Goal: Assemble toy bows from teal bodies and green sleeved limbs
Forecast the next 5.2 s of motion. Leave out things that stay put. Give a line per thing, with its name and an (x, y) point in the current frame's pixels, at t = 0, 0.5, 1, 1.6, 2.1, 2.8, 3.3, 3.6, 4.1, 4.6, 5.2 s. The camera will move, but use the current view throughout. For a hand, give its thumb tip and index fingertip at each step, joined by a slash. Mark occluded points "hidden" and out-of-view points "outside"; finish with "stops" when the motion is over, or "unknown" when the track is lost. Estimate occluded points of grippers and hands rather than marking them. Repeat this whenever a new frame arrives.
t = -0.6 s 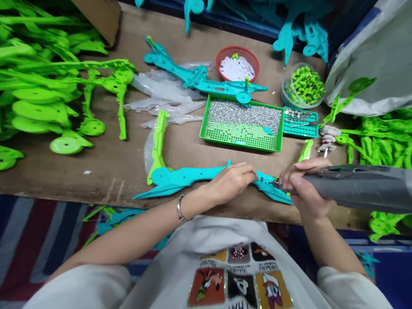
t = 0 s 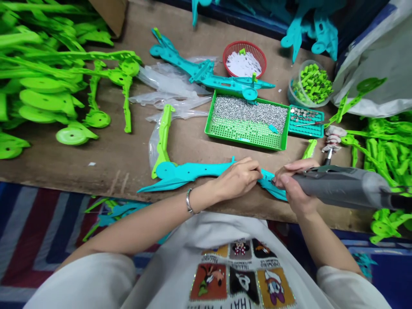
teal toy bow with green limbs: (220, 171) (221, 169) (224, 169) (227, 170) (225, 171) (226, 171) (224, 172) (212, 170) (215, 169) (212, 168) (206, 167)
grey electric screwdriver: (341, 186) (329, 179) (332, 178) (332, 120) (315, 111) (329, 173) (337, 146) (343, 126) (304, 111) (298, 108) (319, 158)
left hand: (258, 177)/(261, 180) (257, 176)/(262, 181) (259, 183)/(262, 182) (256, 187)/(265, 179) (250, 188)/(265, 179) (252, 188)/(265, 178) (252, 188)/(265, 178) (251, 180)/(251, 159) (248, 176)/(254, 154) (245, 174)/(247, 156) (250, 176)/(242, 163)
right hand: (281, 176)/(288, 168) (276, 182)/(279, 170) (279, 183)/(282, 170) (290, 115)/(293, 115) (280, 112)/(287, 108) (275, 168)/(282, 159) unknown

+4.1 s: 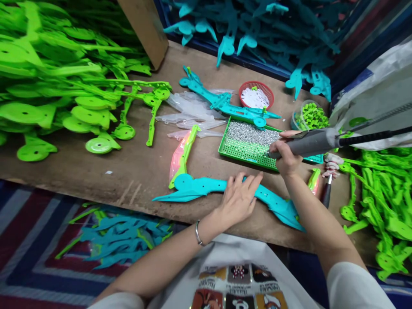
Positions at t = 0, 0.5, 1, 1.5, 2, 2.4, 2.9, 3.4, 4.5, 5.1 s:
teal toy bow with green limbs: (224, 185) (221, 184) (216, 183) (217, 182) (216, 184) (218, 183) (217, 182) (250, 186) (241, 188) (246, 187)
grey electric screwdriver: (309, 142) (304, 139) (326, 184) (299, 180) (330, 152) (316, 144) (339, 148) (377, 219) (310, 142) (310, 140)
left hand: (255, 195)/(262, 174) (252, 193)/(255, 175) (257, 195)/(249, 181) (255, 193)/(251, 183) (256, 195)/(251, 179) (256, 195)/(252, 179) (256, 194)/(251, 179) (256, 193)/(253, 178) (246, 209)/(236, 174) (250, 210)/(241, 175)
right hand: (277, 140)/(282, 136) (272, 139)/(277, 135) (278, 181)/(282, 172) (257, 186)/(262, 180) (292, 145)/(291, 149) (284, 140)/(290, 138) (296, 143)/(299, 144) (322, 201)/(328, 194) (277, 137)/(282, 134) (276, 138)/(280, 134)

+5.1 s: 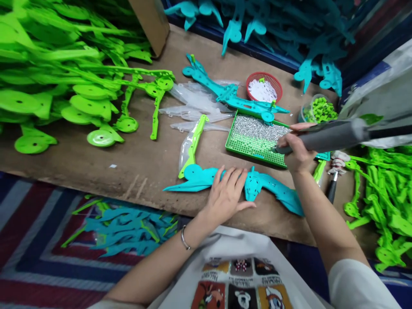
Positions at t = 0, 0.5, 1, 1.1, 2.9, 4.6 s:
grey electric screwdriver: (327, 137) (305, 169) (328, 160) (322, 141) (331, 171) (284, 156)
left hand: (256, 206)/(249, 171) (256, 205)/(248, 172) (256, 205)/(247, 172) (256, 206)/(248, 172) (257, 206)/(248, 173) (225, 182)/(217, 168)
right hand: (289, 134)/(294, 130) (259, 170)/(263, 162) (277, 153)/(283, 144) (282, 139)/(287, 133) (269, 173)/(274, 164) (236, 161)/(241, 151)

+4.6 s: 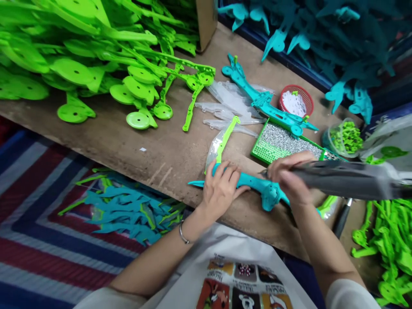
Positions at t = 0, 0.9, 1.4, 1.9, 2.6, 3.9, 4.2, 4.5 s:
teal toy bow with green limbs: (270, 193) (273, 192) (236, 179) (264, 193) (270, 192) (271, 184) (254, 192) (267, 195)
grey electric screwdriver: (341, 179) (339, 154) (330, 159) (319, 164) (308, 142) (257, 155) (288, 156) (318, 157)
left hand: (247, 185)/(242, 170) (242, 188)/(234, 165) (237, 187)/(233, 167) (237, 187)/(232, 167) (239, 192)/(250, 181) (243, 196)/(248, 190) (243, 193)/(250, 185) (242, 198)/(252, 187)
right hand: (282, 171)/(286, 162) (301, 146)/(307, 143) unknown

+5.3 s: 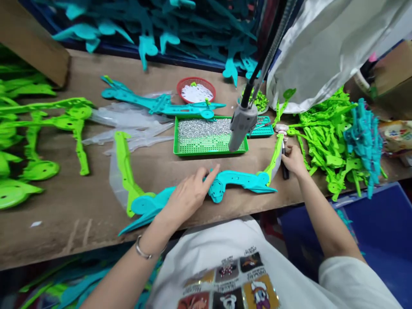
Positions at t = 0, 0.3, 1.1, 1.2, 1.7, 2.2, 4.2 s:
teal toy bow with green limbs: (218, 185) (218, 200) (221, 237) (221, 237) (222, 235) (228, 240) (203, 212)
cloth-wrapped hammer with black handle: (284, 150) (290, 153) (311, 212) (306, 216) (297, 211) (266, 191) hidden
left hand: (200, 186)/(219, 168) (198, 205)/(225, 189) (201, 239)/(230, 220) (201, 238)/(230, 220) (203, 239)/(229, 219) (217, 236)/(237, 220) (189, 214)/(211, 192)
right hand: (283, 154)/(288, 146) (288, 157)/(287, 154) (311, 230)/(312, 217) (311, 235)/(311, 222) (305, 224)/(303, 213) (272, 210)/(269, 196) unknown

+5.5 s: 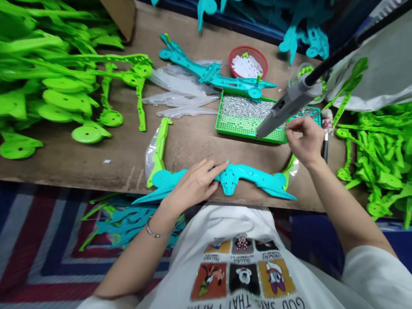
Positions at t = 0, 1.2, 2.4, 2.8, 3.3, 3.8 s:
teal toy bow with green limbs: (229, 178) (221, 169) (211, 181) (212, 182) (212, 180) (219, 175)
left hand: (215, 179)/(229, 162) (276, 186)/(272, 183) (155, 179)/(181, 176) (168, 182)/(190, 179) (171, 180)/(191, 179) (178, 179)/(197, 179)
right hand: (287, 132)/(285, 129) (292, 187)/(286, 175) (187, 174)/(174, 158) (113, 155)/(136, 148) (124, 157)/(134, 152) (146, 162)/(156, 168)

